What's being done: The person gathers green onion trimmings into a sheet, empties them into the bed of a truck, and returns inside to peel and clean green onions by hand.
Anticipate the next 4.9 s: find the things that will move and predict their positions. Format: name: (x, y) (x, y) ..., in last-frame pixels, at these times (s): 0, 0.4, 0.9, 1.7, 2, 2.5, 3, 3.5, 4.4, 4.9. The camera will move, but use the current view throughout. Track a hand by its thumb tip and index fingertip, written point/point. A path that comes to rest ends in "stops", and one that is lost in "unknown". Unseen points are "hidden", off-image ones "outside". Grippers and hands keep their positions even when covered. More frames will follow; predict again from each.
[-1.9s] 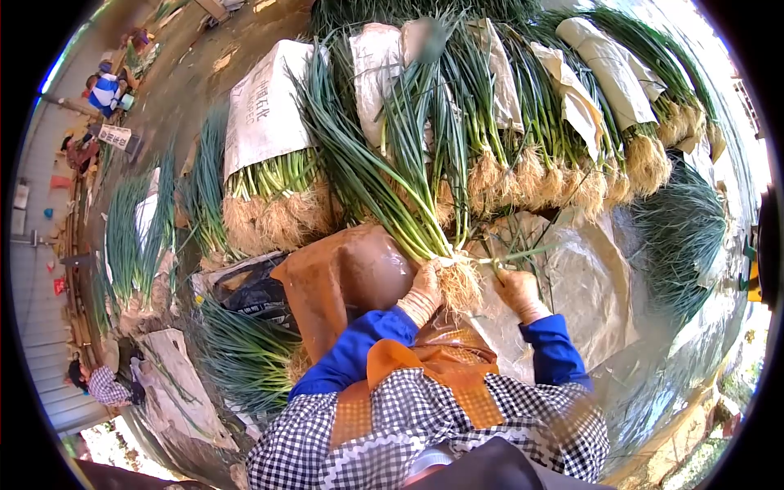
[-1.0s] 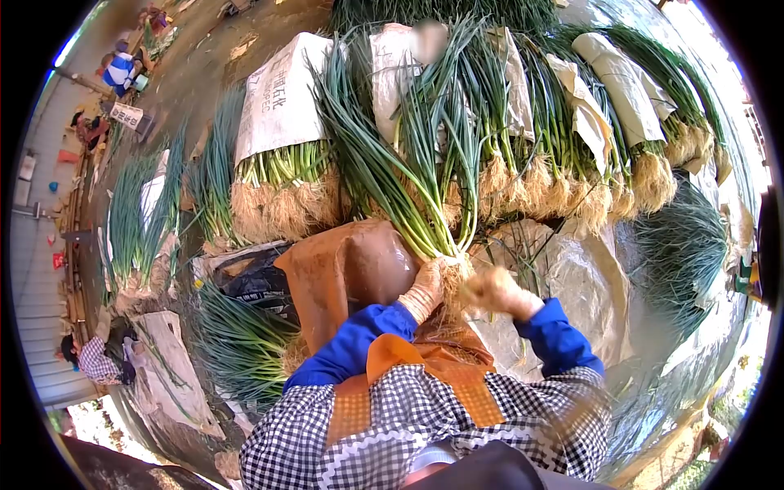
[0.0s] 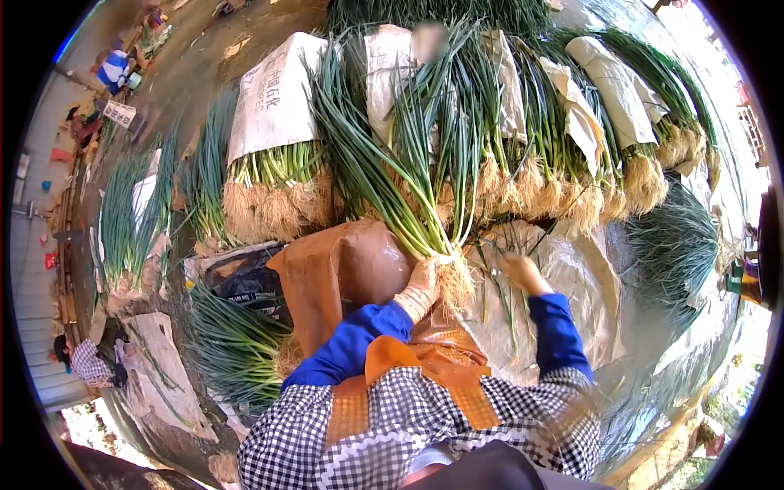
left hand: (448, 257)/(454, 252) (443, 258)/(448, 253) (449, 258)/(455, 255) (438, 258)/(444, 251) (449, 258)/(458, 251) (439, 250)/(451, 241) (433, 250)/(445, 243) (450, 264)/(458, 259) (444, 256)/(449, 250) (440, 255)/(444, 250)
right hand: (502, 270)/(498, 261) (457, 213)/(457, 223) (456, 200)/(451, 208) (454, 265)/(461, 269) (484, 243)/(482, 244) (476, 228)/(475, 230) (505, 161)/(512, 164) (466, 209)/(461, 211) (502, 270)/(499, 279) (464, 202)/(458, 209)

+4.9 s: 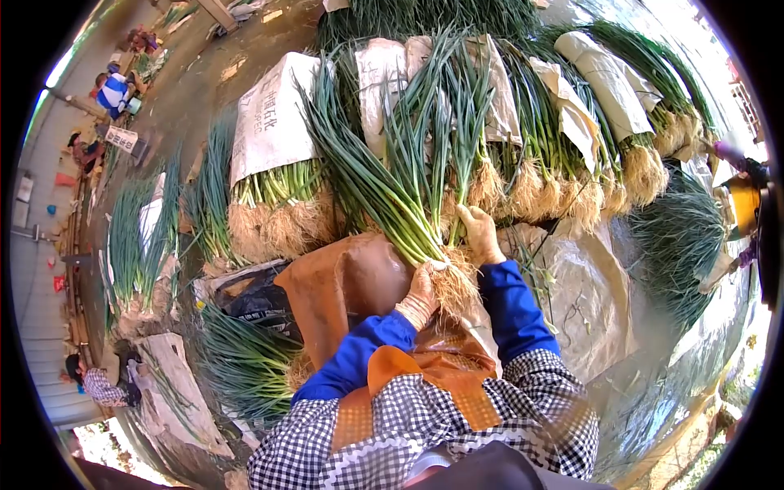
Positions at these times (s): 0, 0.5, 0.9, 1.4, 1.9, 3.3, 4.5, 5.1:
left hand: (440, 264)/(444, 259) (443, 262)/(450, 255) (440, 263)/(446, 262) (444, 264)/(450, 259) (435, 260)/(442, 256) (422, 258)/(439, 248) (459, 275)/(467, 269) (458, 277)/(464, 270)
right hand: (460, 209)/(455, 217) (501, 255)/(504, 246) (447, 252)/(455, 245) (454, 231)/(470, 227) (469, 267)/(475, 270) (450, 235)/(437, 232) (477, 241)/(473, 244) (483, 215)/(497, 212)

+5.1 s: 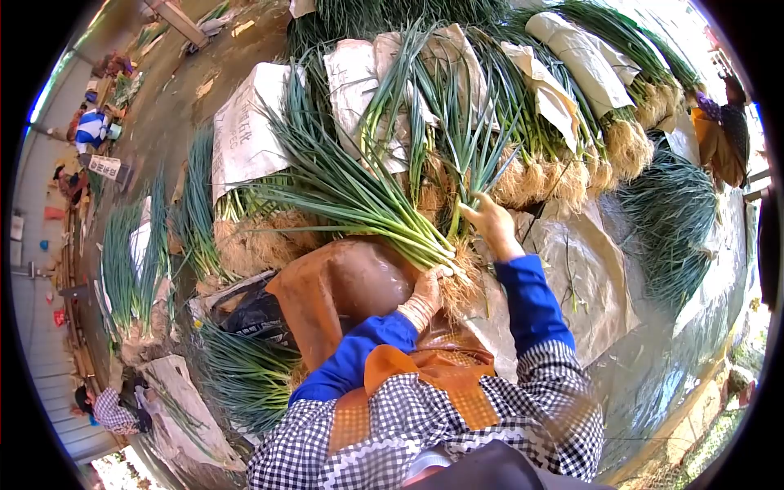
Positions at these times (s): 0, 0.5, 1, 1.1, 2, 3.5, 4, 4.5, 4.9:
large bunch of green onions: (386, 214) (378, 213) (388, 217) (386, 216) (384, 214) (376, 214) (385, 210) (340, 217) (227, 305)
left hand: (445, 271)/(451, 263) (435, 262)/(439, 261) (437, 264)/(443, 261) (438, 265)/(443, 262) (424, 265)/(429, 260) (420, 270)/(427, 259) (414, 268)/(427, 255) (370, 276)/(383, 264) (252, 358)/(250, 319)
right hand: (464, 206)/(478, 201) (491, 256)/(490, 261) (465, 226)/(468, 234) (458, 240)/(458, 238) (485, 240)/(467, 240) (450, 200)/(441, 203) (460, 215)/(448, 231) (392, 273)/(393, 270) (299, 347)/(293, 349)

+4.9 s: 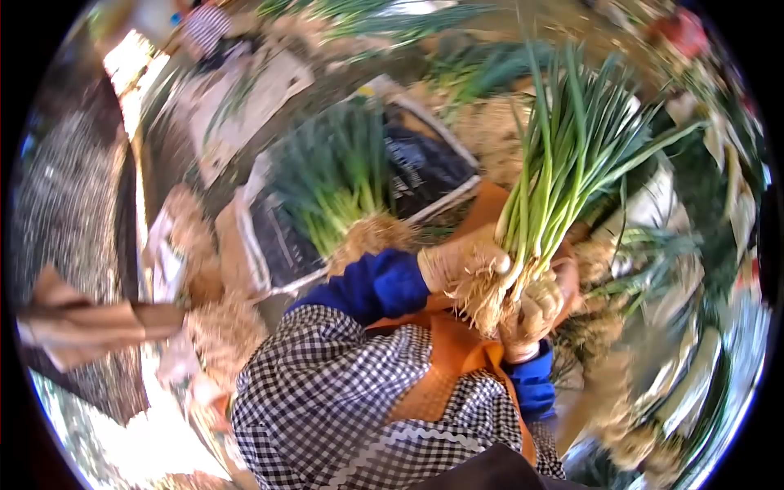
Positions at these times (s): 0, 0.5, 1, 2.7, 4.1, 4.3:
large bunch of green onions: (545, 202) (325, 123) (339, 198) hidden hidden hidden
left hand: (517, 268)/(545, 243) (354, 171)/(360, 157) (375, 241)/(374, 238) (318, 179)/(319, 166) (581, 338)/(577, 351) (576, 348)/(572, 360)
right hand: (513, 294)/(520, 296) (510, 206)/(510, 187) (571, 249)/(568, 242) (602, 357)/(601, 348) (566, 388)/(565, 385) (605, 348)/(597, 346)

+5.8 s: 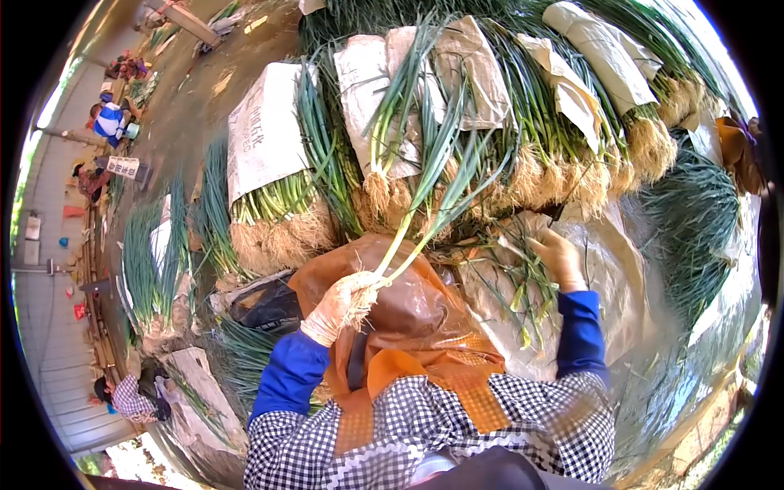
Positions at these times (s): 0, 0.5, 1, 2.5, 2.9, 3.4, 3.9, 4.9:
small bunch of green onions: (419, 220) (416, 230) (425, 227) (484, 207) (466, 203) (389, 257) (186, 316) (363, 227)
left hand: (368, 282)/(384, 281) (370, 302)/(380, 295) (404, 303)/(398, 299) (440, 260)/(434, 258) (434, 254)/(430, 252) (331, 310)/(339, 298) (229, 387)/(236, 379) (447, 262)/(446, 257)
right hand: (534, 247)/(545, 235) (564, 235)/(565, 230) (426, 223)/(427, 233) (448, 259)/(451, 260) (476, 278)/(489, 267) (497, 228)/(501, 224) (422, 213)/(424, 198) (454, 212)/(460, 220)

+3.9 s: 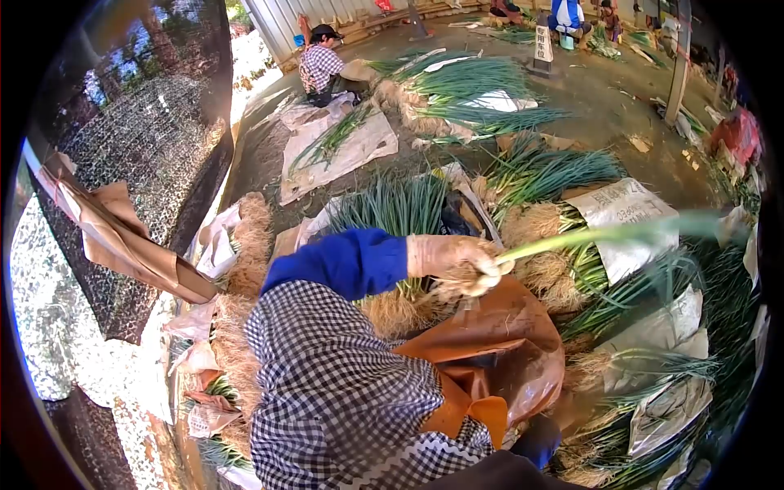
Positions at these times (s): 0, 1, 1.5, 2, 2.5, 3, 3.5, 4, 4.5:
small bunch of green onions: (582, 239) (582, 357) (582, 371) (582, 378) (589, 376) (585, 378) (585, 372) (607, 353) (580, 375)
left hand: (498, 275)/(501, 279) (550, 431)/(552, 428) (555, 426)/(553, 426) (552, 433)/(551, 435) (559, 424)/(549, 432) (552, 430)/(551, 430) (562, 414)/(561, 422) (580, 415)/(579, 416) (540, 443)/(543, 441)
right hand: (575, 394)/(587, 394) (587, 429)/(577, 433) (567, 435)/(564, 436) (563, 442)/(562, 438) (575, 435)/(578, 436) (587, 436)/(581, 439) (529, 468)/(520, 475) (599, 427)/(600, 428) (568, 433)/(558, 444)

